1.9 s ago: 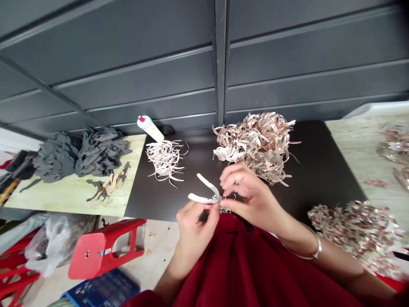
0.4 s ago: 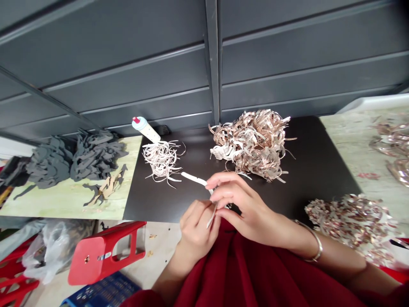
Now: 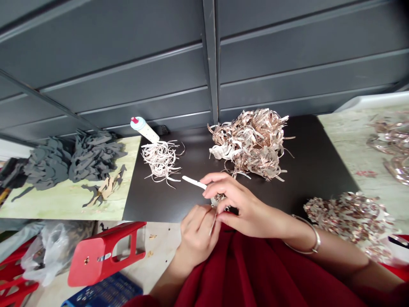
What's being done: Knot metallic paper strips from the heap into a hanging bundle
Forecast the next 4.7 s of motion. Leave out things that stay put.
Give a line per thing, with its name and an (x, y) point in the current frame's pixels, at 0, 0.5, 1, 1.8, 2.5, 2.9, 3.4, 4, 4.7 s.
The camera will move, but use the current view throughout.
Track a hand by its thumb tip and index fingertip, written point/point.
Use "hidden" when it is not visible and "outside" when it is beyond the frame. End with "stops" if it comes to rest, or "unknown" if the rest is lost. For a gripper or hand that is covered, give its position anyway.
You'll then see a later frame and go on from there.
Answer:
pale metallic paper strip: (206, 188) (209, 190) (211, 205) (209, 196) (213, 198) (213, 200) (214, 200) (213, 198) (216, 198)
right hand: (223, 213)/(204, 204) (222, 212)/(211, 206) (219, 216)/(204, 204) (223, 213)/(203, 198) (217, 212)/(218, 216) (218, 209)/(219, 218) (228, 211)/(230, 205) (226, 212)/(216, 212) (226, 215)/(214, 207)

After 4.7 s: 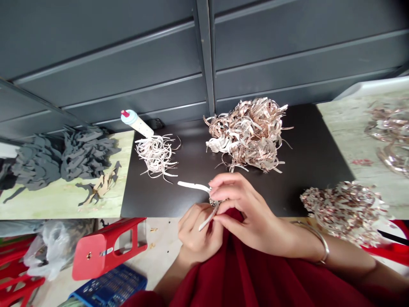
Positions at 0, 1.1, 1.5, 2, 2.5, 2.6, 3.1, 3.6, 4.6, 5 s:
pale metallic paper strip: (212, 196) (212, 197) (211, 199) (209, 199) (210, 199) (210, 199) (215, 205) (201, 202) (156, 181) (157, 173)
left hand: (215, 213)/(222, 214) (215, 211)/(222, 213) (215, 210)/(221, 215) (216, 210)/(221, 216) (217, 211)/(223, 218) (217, 211)/(224, 218) (220, 210)/(220, 219) (207, 203)/(215, 217) (167, 185)/(172, 193) (167, 178)/(163, 179)
right hand: (223, 213)/(210, 207) (223, 210)/(213, 205) (222, 209)/(222, 216) (223, 206)/(222, 214) (227, 207)/(225, 217) (228, 208)/(225, 216) (230, 195)/(231, 203) (220, 212)/(221, 204) unknown

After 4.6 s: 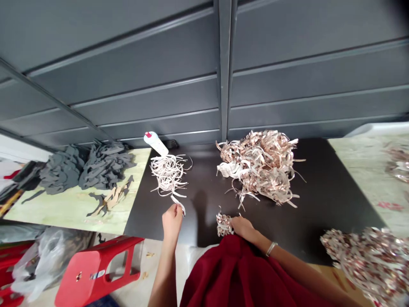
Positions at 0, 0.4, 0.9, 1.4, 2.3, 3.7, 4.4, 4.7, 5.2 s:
pale metallic paper strip: (179, 204) (174, 193) (178, 197) (178, 197) (178, 197) hidden hidden hidden hidden
rose-gold metallic paper strip: (242, 200) (242, 200) (245, 194) (246, 195) (236, 191) (226, 230) (209, 263) (221, 279) (223, 284)
left hand: (179, 205)/(183, 215) (178, 197)/(174, 198) (181, 199)/(178, 200) (203, 209)/(206, 213) (221, 200)/(225, 205) (220, 213)/(218, 219) (233, 229)/(232, 239) (228, 230)/(234, 244) (229, 232)/(232, 247)

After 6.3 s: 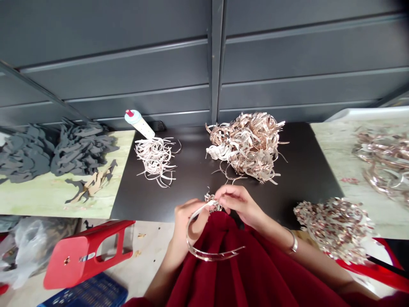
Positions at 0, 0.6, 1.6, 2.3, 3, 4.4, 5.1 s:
rose-gold metallic paper strip: (194, 251) (193, 183) (200, 178) (205, 183) (217, 178) (215, 198) (209, 198)
left hand: (209, 205)/(211, 222) (215, 203)/(211, 215) (215, 210)/(210, 222) (217, 208)/(218, 224) (213, 209)/(221, 209) (217, 202)/(219, 195) (221, 216)/(217, 195)
right hand: (216, 201)/(215, 202) (213, 206)/(215, 207) (211, 213)/(213, 211) (222, 211)/(221, 212) (209, 210)/(217, 208) (221, 200)/(211, 199) (223, 207)/(210, 207)

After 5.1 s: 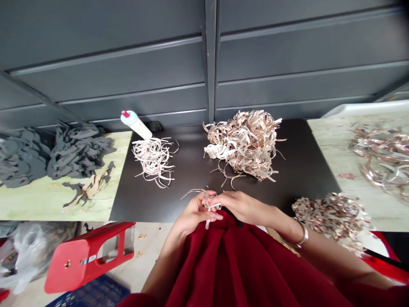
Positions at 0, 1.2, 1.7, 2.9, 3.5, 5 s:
rose-gold metallic paper strip: (207, 198) (221, 195) (209, 192) (208, 196) (207, 196) (162, 183)
left hand: (219, 215)/(215, 195) (215, 204)/(217, 205) (210, 204)/(213, 210) (214, 202)/(213, 200) (209, 196)/(210, 204) (169, 185)/(173, 185)
right hand: (221, 206)/(208, 207) (243, 185)/(248, 183) (209, 204)/(214, 204) (215, 202)/(208, 196) (224, 203)/(209, 191) (205, 209)/(202, 207)

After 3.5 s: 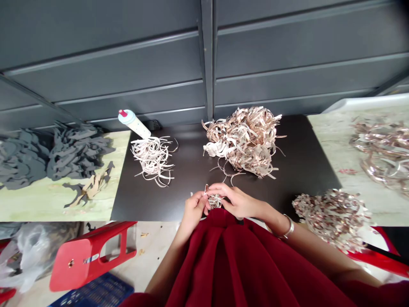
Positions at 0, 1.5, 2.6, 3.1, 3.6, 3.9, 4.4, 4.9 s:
rose-gold metallic paper strip: (206, 194) (161, 182) (162, 187) stops
rose-gold metallic paper strip: hidden (233, 183) (226, 173) (220, 171) (205, 176) (203, 200) (201, 183) (196, 209)
left hand: (208, 195)/(210, 202) (169, 185)/(172, 184) (175, 186)/(179, 184) (191, 189)/(196, 188) (206, 185)/(212, 192) (196, 185)/(201, 189) (211, 197)/(210, 200) (189, 185)/(189, 192)
right hand: (223, 201)/(208, 189) (205, 207)/(202, 206) (220, 185)/(221, 181) (221, 170)/(221, 168) (218, 174)/(218, 176) (221, 185)/(220, 186) (211, 195)/(212, 196) (223, 190)/(218, 189)

